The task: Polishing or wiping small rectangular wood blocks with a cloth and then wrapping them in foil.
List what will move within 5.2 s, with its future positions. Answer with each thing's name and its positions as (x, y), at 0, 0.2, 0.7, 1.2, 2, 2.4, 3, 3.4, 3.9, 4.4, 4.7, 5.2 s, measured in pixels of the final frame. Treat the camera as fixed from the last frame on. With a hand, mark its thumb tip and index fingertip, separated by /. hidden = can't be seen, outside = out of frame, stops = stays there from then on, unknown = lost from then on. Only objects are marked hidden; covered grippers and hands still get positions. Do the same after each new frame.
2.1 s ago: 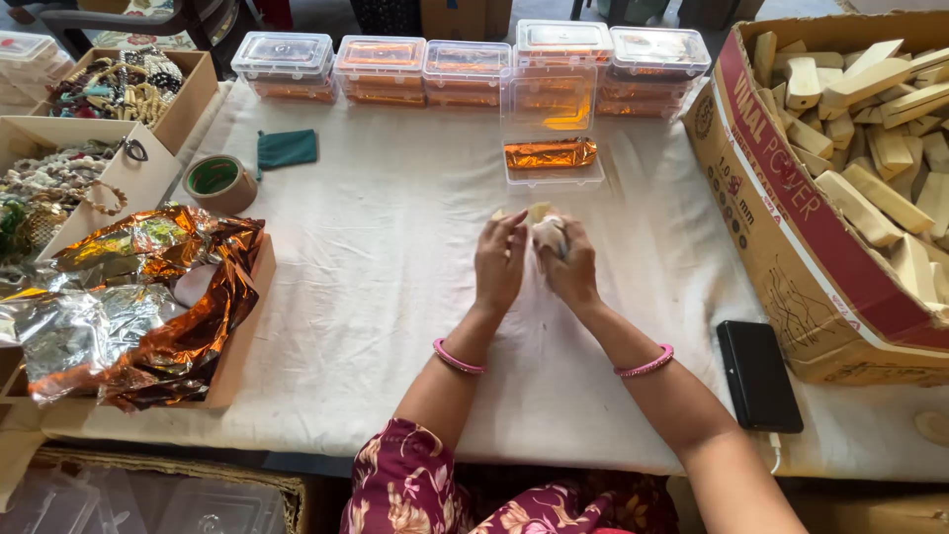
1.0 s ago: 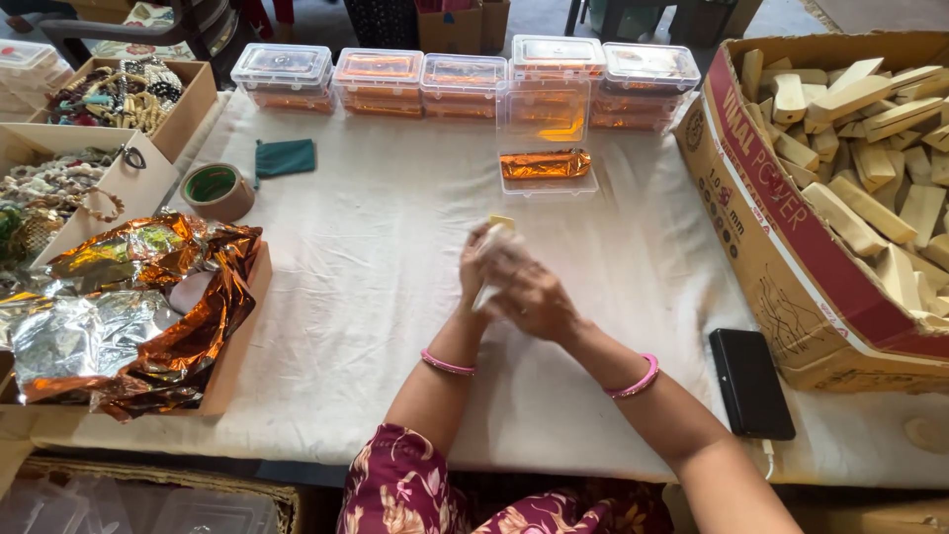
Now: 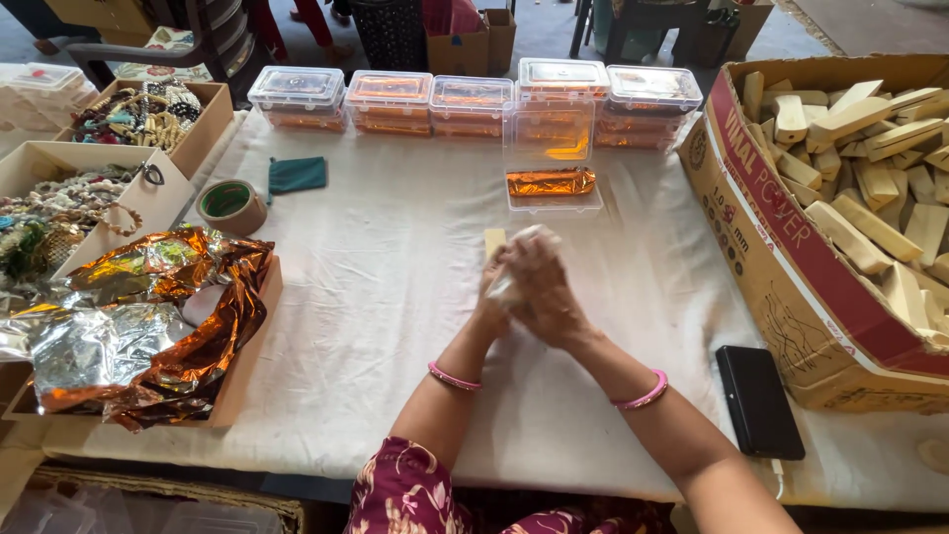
white wiping cloth: (519, 264) (556, 243) (550, 256) (507, 255) (524, 273) (538, 241) (577, 231) (549, 258) (549, 254) (528, 255) (553, 247) (552, 260)
grooved pale wood block: (520, 267) (527, 274) (497, 255) (475, 247) (492, 249) (526, 281) (545, 272) (527, 273) (522, 268) (509, 248) (535, 285) (539, 277)
plain pale wood block: (495, 246) (495, 246) (492, 240) (489, 235) (503, 249) (524, 259) (554, 275) (531, 285) hidden hidden hidden hidden
left hand: (505, 247)/(520, 242) (518, 248)/(529, 242) (475, 233)/(492, 229) (453, 229)/(470, 217) (491, 228)/(491, 208) (522, 242)/(546, 234) (551, 264)/(552, 242) (532, 300)/(519, 223) (531, 284)/(505, 219) (507, 240)/(484, 220) (536, 260)/(550, 257) (553, 276)/(558, 265)
right hand: (506, 304)/(508, 254) (566, 254)/(561, 228) (555, 256)/(548, 232) (503, 261)/(511, 238) (517, 273)/(512, 250) (530, 256)/(541, 214) (572, 236)/(587, 210) (547, 261)/(544, 247) (539, 264)/(542, 245) (530, 263)/(529, 253) (542, 261)/(547, 230) (557, 243)/(556, 236)

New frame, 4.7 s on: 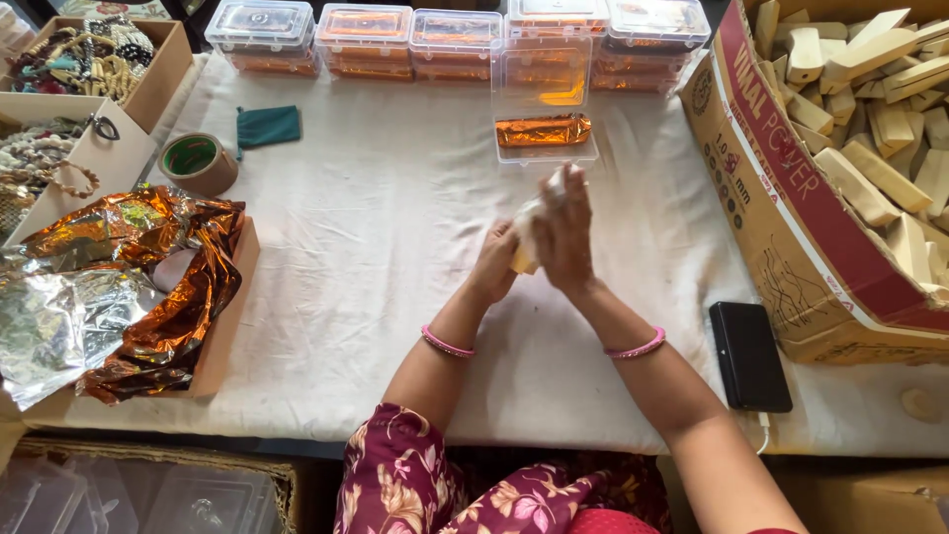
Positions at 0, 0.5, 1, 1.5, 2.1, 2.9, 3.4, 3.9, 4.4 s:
white wiping cloth: (543, 208) (541, 221) (539, 221) (496, 233) (521, 217) (522, 209) (548, 209) (537, 212) (512, 217)
grooved pale wood block: (523, 248) (528, 239) (516, 221) (504, 203) (508, 224) (514, 253) hidden hidden hidden
left hand: (524, 222)/(539, 218) (543, 238)/(548, 225) (527, 239)/(536, 214) (503, 211)/(515, 193) (528, 247)/(513, 209) (513, 216)/(523, 190) (544, 234)/(539, 205) (534, 232)/(534, 210) (490, 224)/(507, 232)
right hand: (531, 222)/(536, 188) (547, 203)/(546, 195) (535, 218)/(549, 189) (479, 265)/(486, 217) (529, 222)/(531, 195) (522, 225)/(523, 188) (556, 205)/(549, 184) (547, 211)/(546, 194) (515, 237)/(507, 208)

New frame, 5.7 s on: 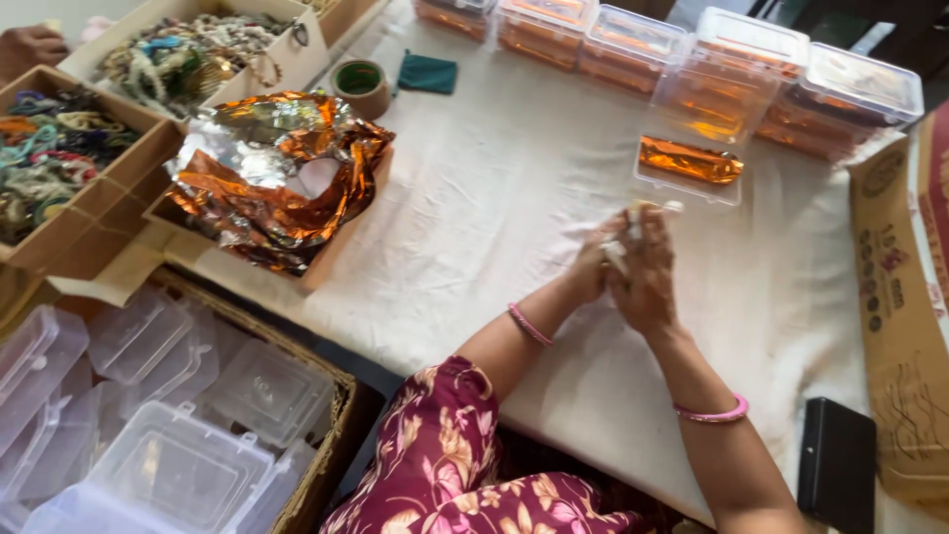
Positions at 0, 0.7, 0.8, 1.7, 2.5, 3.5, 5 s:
white wiping cloth: (623, 245) (675, 229) (693, 225) (671, 232) (676, 227) (689, 224) (805, 241)
grooved pale wood block: hidden (660, 219) (671, 234) (634, 263) (634, 258) (643, 256) (657, 259)
plain pale wood block: hidden hidden hidden (659, 283) (671, 282) (687, 278) (748, 285)
orange and silver foil sheet: hidden hidden hidden (242, 162) (235, 157) (227, 165) (621, 223)
left hand: (623, 218)/(643, 212) (649, 227)/(660, 202) (663, 238)/(674, 215) (347, 177)/(316, 152) (314, 173)/(284, 138) (258, 178)/(236, 165) (615, 185)/(610, 171)
right hand: (615, 258)/(621, 221) (648, 243)/(677, 209) (662, 233)/(701, 207) (658, 228)/(661, 217) (659, 222)/(661, 211) (668, 222)/(669, 213) (752, 236)/(837, 221)

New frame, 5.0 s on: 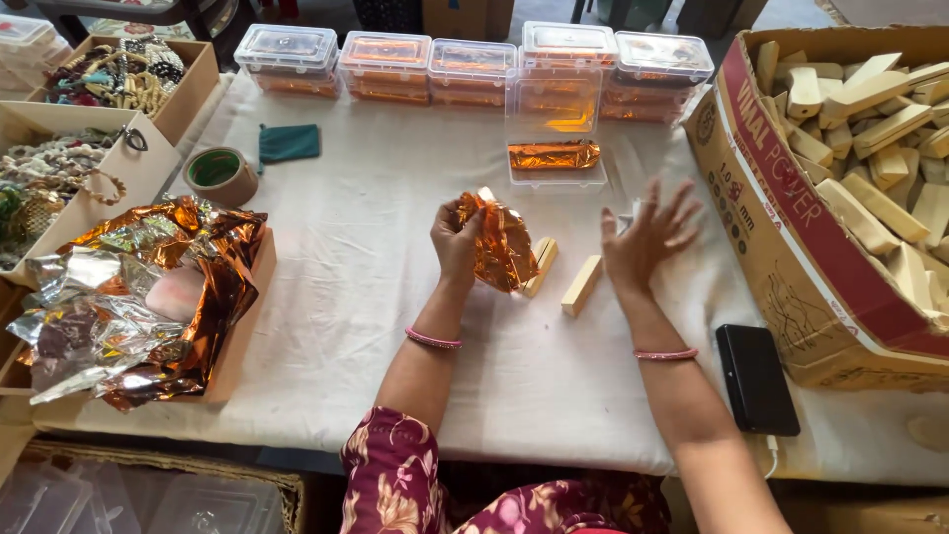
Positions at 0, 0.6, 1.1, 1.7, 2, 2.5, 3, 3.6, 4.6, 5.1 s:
white wiping cloth: (635, 220) (650, 238) stops
grooved pale wood block: (540, 266) (528, 276) (539, 270) (541, 275) (548, 266) (565, 314) (565, 318) (531, 254) (537, 253) hidden
plain pale wood block: (581, 285) (581, 285) (581, 285) (581, 285) (581, 285) (568, 326) (568, 336) (535, 265) hidden hidden
orange and silver foil sheet: (498, 243) (466, 196) (486, 217) (489, 219) (484, 218) (484, 224) (502, 230) (536, 233) (526, 233) (528, 237)
left hand: (480, 212)/(471, 200) (463, 224)/(466, 225) (506, 264)/(512, 239) (510, 255)/(507, 245) (501, 255)/(502, 237) (502, 258)/(495, 247) (503, 265)/(494, 226) (529, 282)/(505, 228) (524, 260)/(527, 246) (521, 268)/(522, 240)
right hand: (608, 219)/(663, 188) (522, 253)/(536, 256) (581, 268)/(570, 242) (538, 273)/(545, 250) (551, 275)/(553, 256) (577, 332)/(573, 307) (585, 344)/(571, 306) (541, 282)/(548, 250) (546, 269)/(547, 260) (549, 254)/(550, 246)

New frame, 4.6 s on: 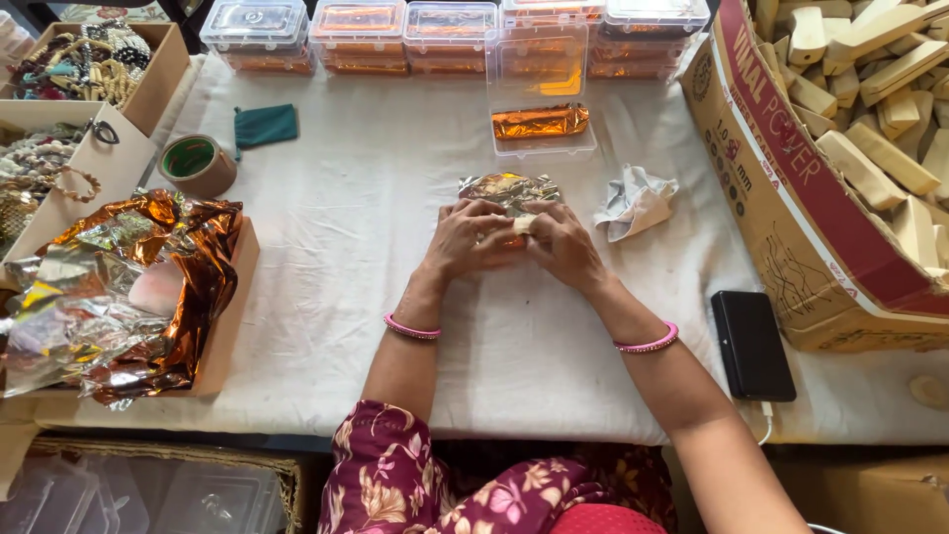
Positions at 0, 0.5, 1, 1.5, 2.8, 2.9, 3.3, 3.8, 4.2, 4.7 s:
orange and silver foil sheet: (509, 205) (512, 208) (512, 211) (510, 213) (510, 214) (511, 214) (511, 222) (517, 221) stops
left hand: (509, 232)/(511, 218) (507, 240)/(506, 211) (507, 234)/(507, 216) (503, 226)/(505, 219) (503, 260)/(488, 214) (513, 267)/(493, 217) (510, 262)/(504, 239) stops
right hand: (531, 241)/(532, 231) (535, 225)/(536, 216) (539, 223)/(541, 220) (506, 253)/(511, 238) (512, 252)/(526, 224) (513, 251)/(527, 226) (522, 230)/(525, 216) (548, 196)/(530, 216) (528, 180)/(515, 203) (562, 201)/(553, 203)

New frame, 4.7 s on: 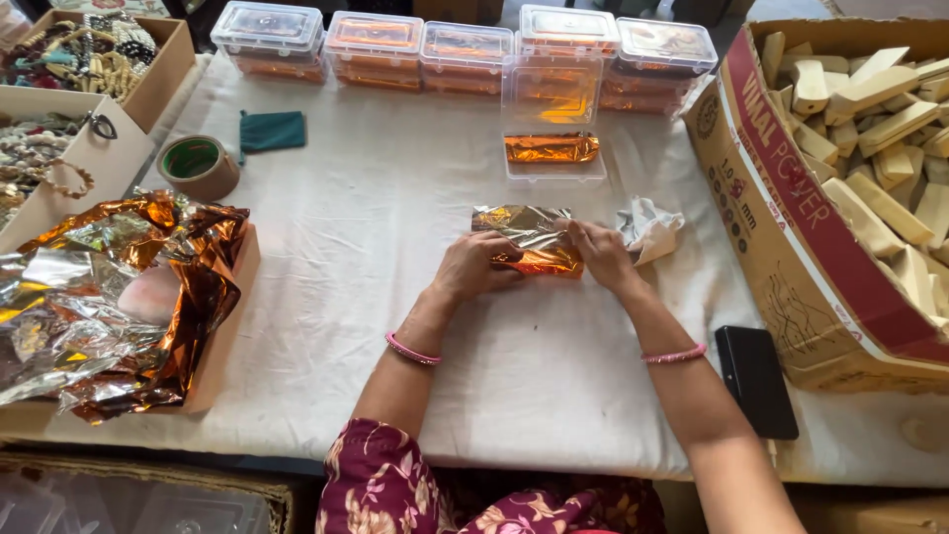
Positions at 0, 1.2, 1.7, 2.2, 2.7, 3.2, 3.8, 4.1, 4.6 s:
orange and silver foil sheet: (528, 242) (515, 244) (523, 245) (522, 248) (521, 248) (513, 254) (514, 247) (516, 247) (529, 244)
left hand: (518, 276)/(517, 255) (503, 234)/(503, 231) (511, 242)/(503, 236) (505, 240)/(502, 235) (504, 237)/(497, 215) (501, 243)/(499, 239) (509, 260)/(494, 244) stops
right hand: (570, 222)/(560, 224) (531, 250)/(530, 231) (540, 227)/(535, 218) (541, 232)/(539, 234) (537, 240)/(531, 213) (533, 265)/(532, 247) (531, 262)/(531, 238) (525, 268)/(530, 220) (574, 234)/(564, 227)

